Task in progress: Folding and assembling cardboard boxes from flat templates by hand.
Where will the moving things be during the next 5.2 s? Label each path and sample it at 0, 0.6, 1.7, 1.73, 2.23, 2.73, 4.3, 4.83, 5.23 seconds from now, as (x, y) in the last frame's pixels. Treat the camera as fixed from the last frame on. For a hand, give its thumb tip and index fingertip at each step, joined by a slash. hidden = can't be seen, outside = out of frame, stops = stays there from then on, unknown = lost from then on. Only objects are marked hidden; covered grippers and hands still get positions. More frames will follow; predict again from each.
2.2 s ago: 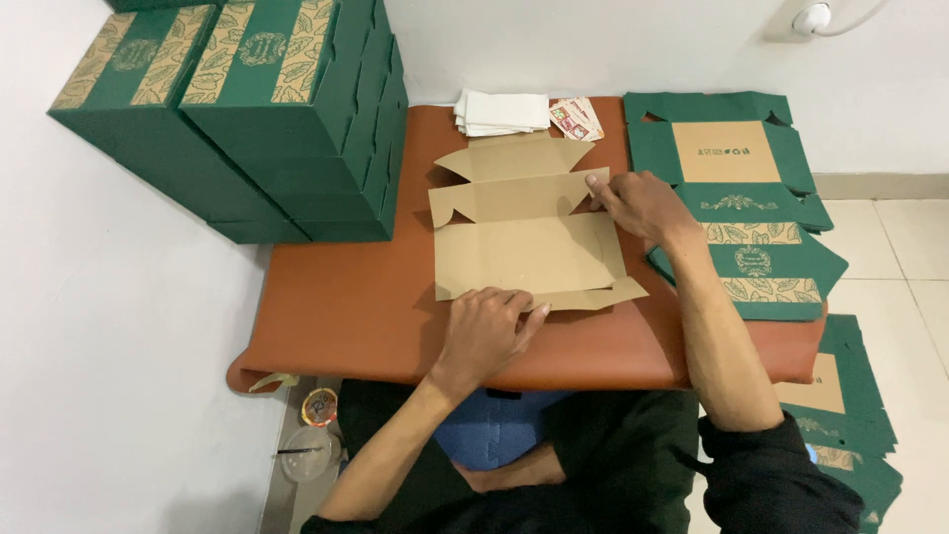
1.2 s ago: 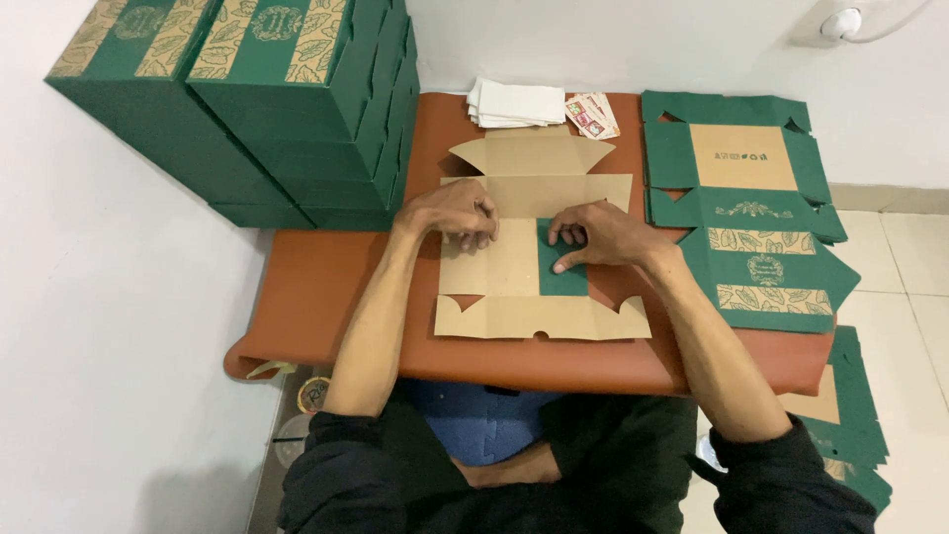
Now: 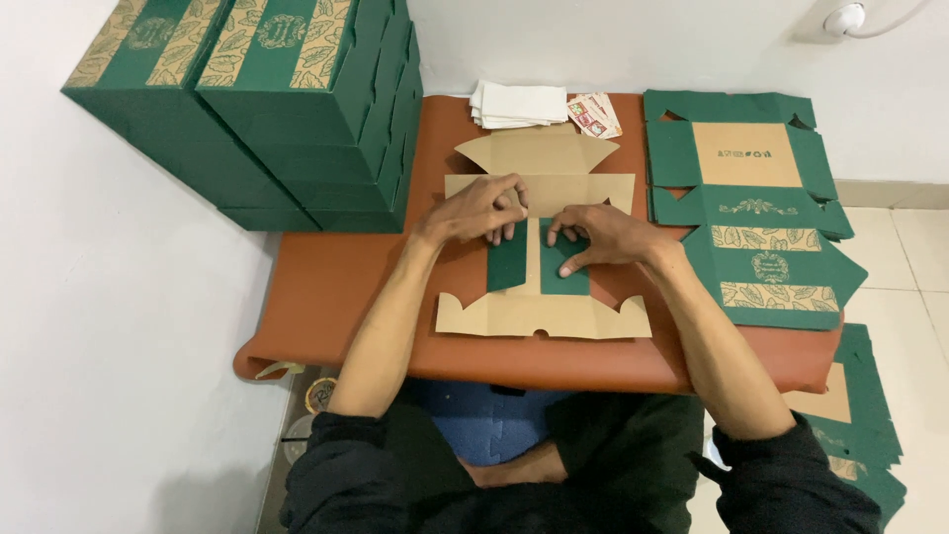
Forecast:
green and brown cardboard box template: (535, 236) (536, 235) (591, 227) (601, 224) (623, 250) (623, 250) (623, 250) (623, 250) (616, 256)
left hand: (520, 214)/(521, 207) (525, 242)/(537, 220) (520, 212)/(532, 189) (523, 211)/(540, 175) (528, 198)/(520, 158) (519, 233)/(500, 180) (376, 499)/(381, 486) (438, 437)/(427, 422) (584, 388)/(595, 344)
right hand: (563, 279)/(556, 244) (557, 272)/(557, 243) (684, 218)/(677, 193) (698, 226)/(695, 196) (673, 334)/(710, 283) (728, 352)/(764, 324) unknown

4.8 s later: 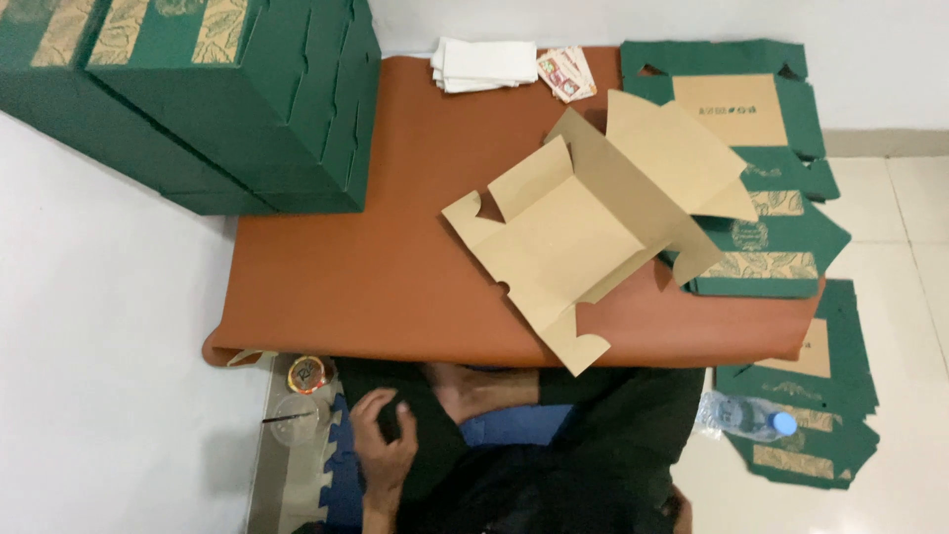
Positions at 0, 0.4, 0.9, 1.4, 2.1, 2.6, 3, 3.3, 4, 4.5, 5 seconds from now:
green and brown cardboard box template: (590, 218) (579, 223) (539, 221) (543, 206) (542, 170) (552, 181) (545, 177) (553, 180) (527, 151) (522, 144) (520, 143)
left hand: (405, 409)/(393, 396) (542, 362)/(553, 318) (490, 301)/(500, 284) (497, 256)/(496, 248) (491, 226)/(510, 207) (500, 221)/(480, 211) (501, 225)/(485, 215) (498, 224)/(492, 216) (483, 198)/(492, 189) stops
right hand: (672, 502)/(675, 485) (685, 392)/(679, 390) (560, 255)/(556, 248) (540, 246)/(536, 248) (552, 207)/(542, 204) (547, 216)/(531, 213) (533, 218)/(526, 215) (586, 217)/(555, 198) (569, 179)/(563, 167) (536, 185)/(539, 182) (517, 201)/(531, 187)

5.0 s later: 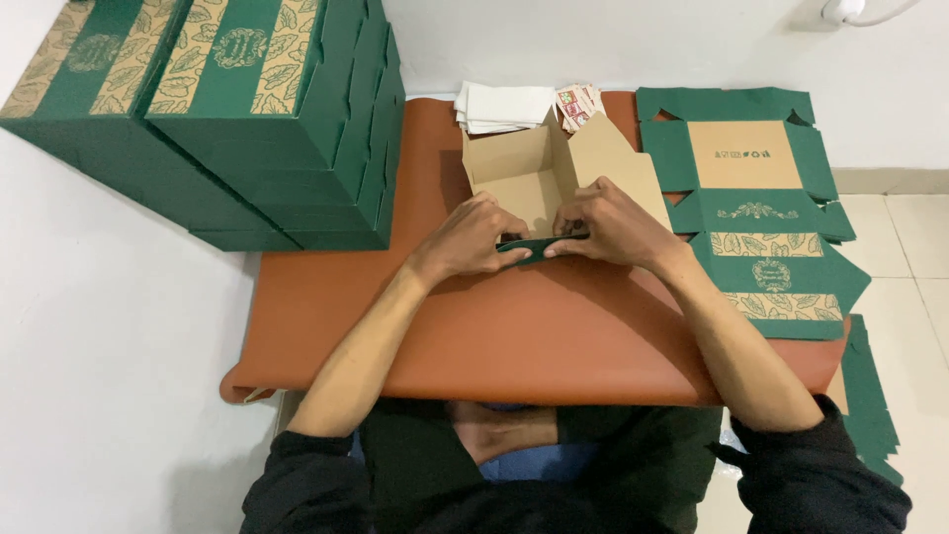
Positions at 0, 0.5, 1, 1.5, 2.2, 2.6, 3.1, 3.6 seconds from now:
green and brown cardboard box template: (549, 193) (533, 207) (535, 229) (568, 259) (554, 249) (536, 218) (526, 209) (529, 209)
left hand: (521, 250)/(524, 246) (518, 277)/(525, 267) (520, 253)/(523, 241) (538, 313)/(548, 265) (559, 324)/(572, 286) (542, 240)/(548, 234) (532, 236)/(547, 217) (526, 228)/(547, 216)
right hand: (553, 253)/(566, 239) (562, 262)/(569, 258) (577, 248)/(585, 246) (601, 195)/(577, 204) (615, 161)/(602, 171) (640, 227)/(595, 238) (592, 239)/(618, 239) (586, 255)/(583, 230)

